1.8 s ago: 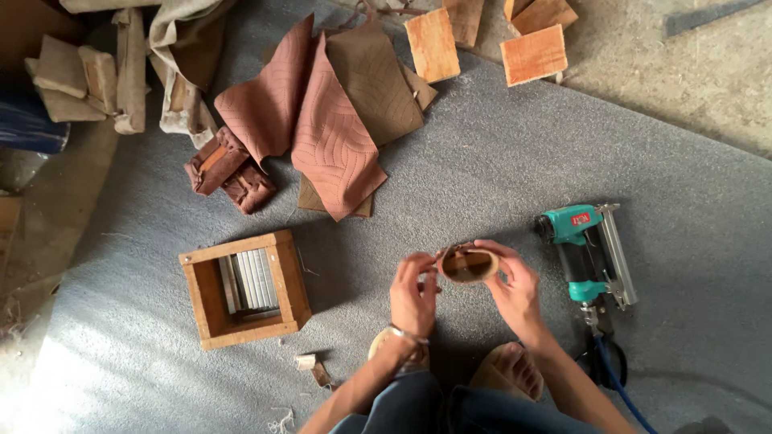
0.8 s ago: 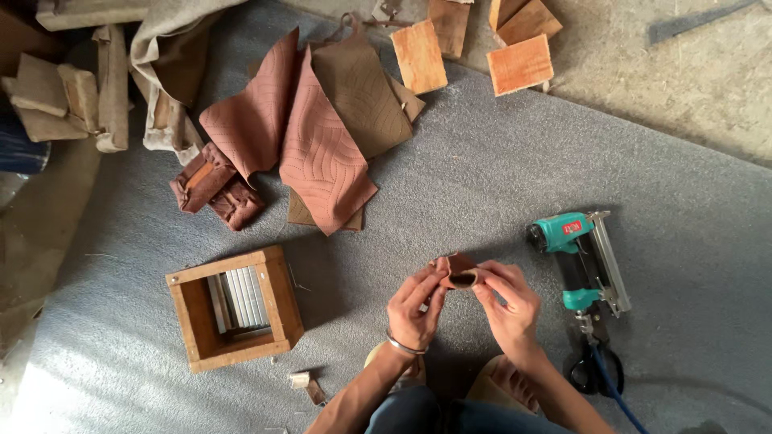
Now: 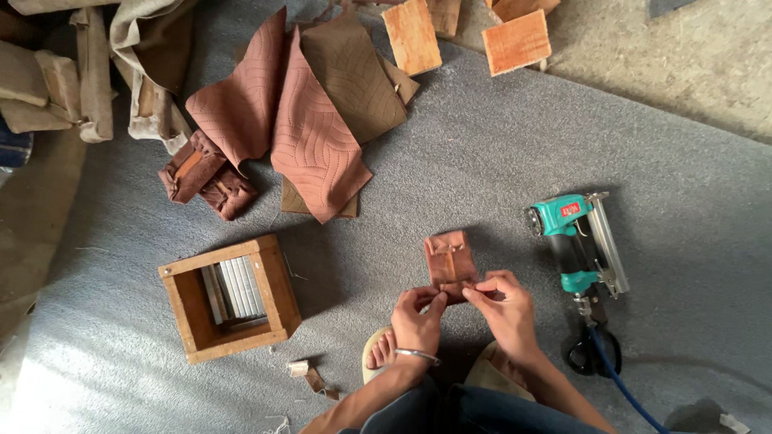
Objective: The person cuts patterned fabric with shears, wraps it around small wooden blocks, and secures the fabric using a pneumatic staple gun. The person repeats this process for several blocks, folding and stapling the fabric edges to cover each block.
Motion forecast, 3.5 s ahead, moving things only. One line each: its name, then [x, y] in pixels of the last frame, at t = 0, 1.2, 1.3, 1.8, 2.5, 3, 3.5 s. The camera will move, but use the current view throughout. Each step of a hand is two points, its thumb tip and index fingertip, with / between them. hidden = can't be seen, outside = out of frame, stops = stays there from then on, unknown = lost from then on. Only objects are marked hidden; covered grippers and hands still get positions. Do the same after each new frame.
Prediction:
block wrapped in reddish fabric: [451, 265] [456, 229] [457, 231] [456, 233] [456, 226] [457, 229] [359, 227]
teal pneumatic staple gun: [575, 242] [575, 242] [578, 243] [530, 296] [489, 281] [513, 279] [650, 261]
left hand: [443, 295]/[436, 289] [458, 257]/[428, 203] [461, 258]/[431, 202] [459, 258]/[428, 203] [443, 237]/[428, 199] [451, 229]/[431, 190] [349, 229]/[332, 191]
right hand: [469, 291]/[476, 287] [552, 260]/[571, 253] [546, 263]/[581, 243] [527, 318]/[537, 315] [490, 306]/[500, 299] [508, 304]/[524, 307] [610, 265]/[639, 267]

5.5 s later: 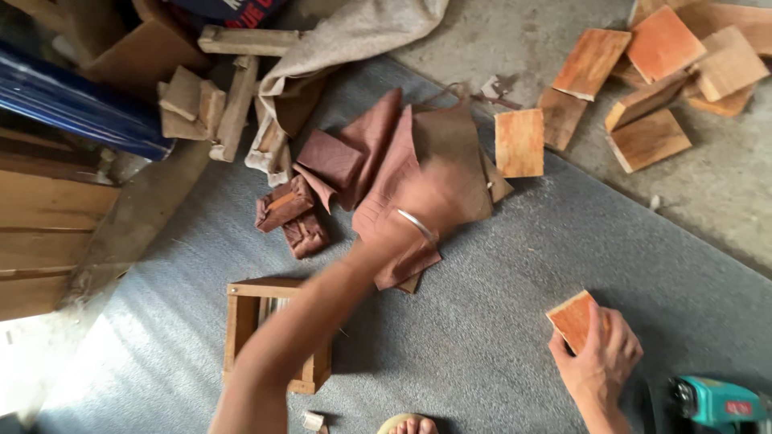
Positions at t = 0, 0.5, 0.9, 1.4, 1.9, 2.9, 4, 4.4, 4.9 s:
teal pneumatic staple gun: [721, 410] [721, 410] [721, 410] [721, 410] [721, 410] outside [539, 379] [586, 409] [564, 413]
orange wooden block: [577, 322] [585, 368] [591, 392] [572, 399] [458, 377] [472, 368] [454, 367] [478, 374] [479, 376]
reddish fabric piece with brown backing: [451, 151] [449, 168] [465, 237] [489, 367] [480, 355] [507, 362] [485, 365] [501, 366] [505, 368]
left hand: [447, 200]/[450, 170] [464, 213]/[466, 204] [469, 260]/[456, 257] [456, 405]/[463, 392] [439, 405]/[449, 387] [493, 353]/[491, 341] [489, 384]/[494, 356] [497, 380]/[497, 371] [497, 404]/[507, 379]
right hand: [557, 332]/[594, 303] [556, 342]/[592, 316] [559, 344]/[595, 319] [566, 374]/[587, 332] [498, 384]/[469, 348] outside [538, 408]/[552, 400] [575, 415]/[576, 419] [559, 420]/outside

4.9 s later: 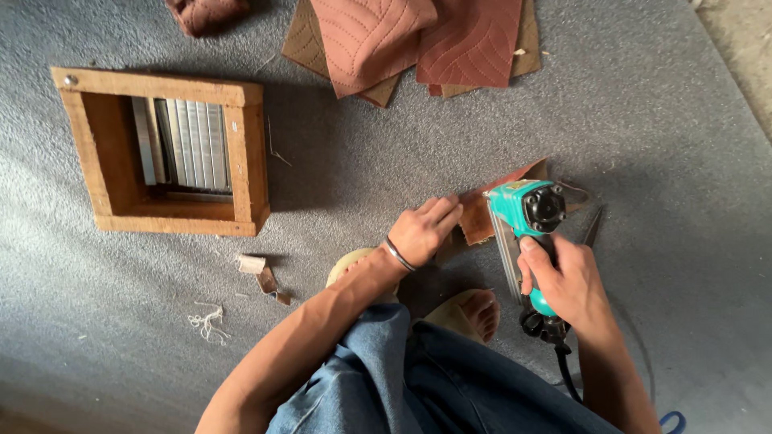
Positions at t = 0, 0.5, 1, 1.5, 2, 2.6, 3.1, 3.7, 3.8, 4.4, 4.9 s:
teal pneumatic staple gun: [528, 235] [516, 237] [515, 240] [497, 241] [601, 229] [649, 206] [649, 206] [649, 206] [649, 206] [636, 203] [537, 282]
orange wooden block: [482, 216] [480, 222] [477, 220] [501, 203] [492, 212] [495, 224] [494, 227] [482, 236] [474, 244] [498, 270] [491, 273]
reddish fabric piece with brown backing: [485, 199] [488, 194] [492, 192] [512, 194] [499, 195] [479, 174] [472, 195] [497, 218] [489, 232] [501, 256] [496, 254]
left hand: [445, 230]/[459, 205] [446, 233]/[459, 211] [442, 235]/[457, 211] [440, 234]/[453, 212] [439, 238]/[449, 223] [480, 217]/[512, 191] [476, 232]/[490, 198] [464, 231]/[493, 201] [462, 230]/[493, 202] [461, 274]/[477, 254] [458, 276]/[481, 254]
right hand: [524, 243]/[523, 254] [513, 247]/[515, 251] [510, 252]/[510, 253] [490, 259]/[494, 257] [586, 230]/[601, 250] [519, 203]/[526, 191] [506, 193]/[507, 183] [501, 230]/[498, 212] [500, 234]/[498, 223] [597, 211]/[653, 191] [528, 310]/[537, 310]

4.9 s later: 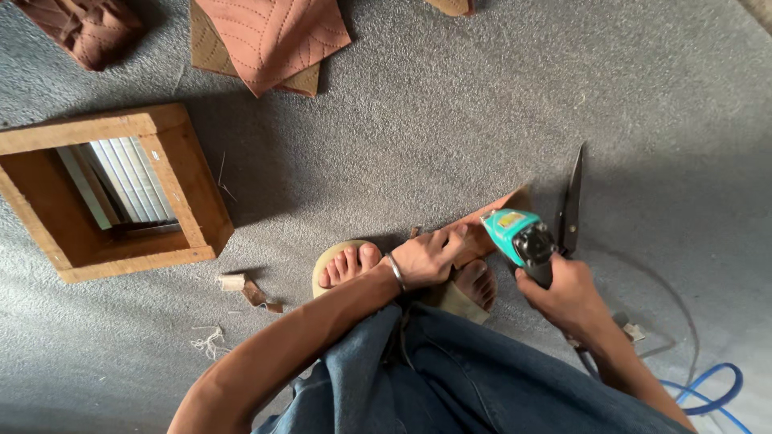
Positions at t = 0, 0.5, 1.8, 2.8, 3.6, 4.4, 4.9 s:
teal pneumatic staple gun: [523, 244] [516, 246] [633, 160] [633, 172] [633, 172] [624, 182] [516, 245]
orange wooden block: [475, 242] [473, 239] [481, 224] [456, 213] [472, 218] [468, 234] [467, 238]
reddish fabric piece with brown backing: [478, 222] [478, 221] [488, 214] [463, 209] [470, 213] [467, 224] [467, 229]
left hand: [444, 252]/[461, 225] [444, 256]/[458, 227] [477, 237]/[474, 221] [446, 201]/[459, 191] [445, 209]/[461, 192] [437, 243]/[456, 214] [437, 248]/[455, 218]
right hand: [520, 274]/[532, 272] [512, 277]/[524, 273] [601, 182]/[656, 153] [487, 209]/[473, 194] [493, 192]/[483, 183] [590, 193]/[632, 169] [506, 274]/[515, 274]

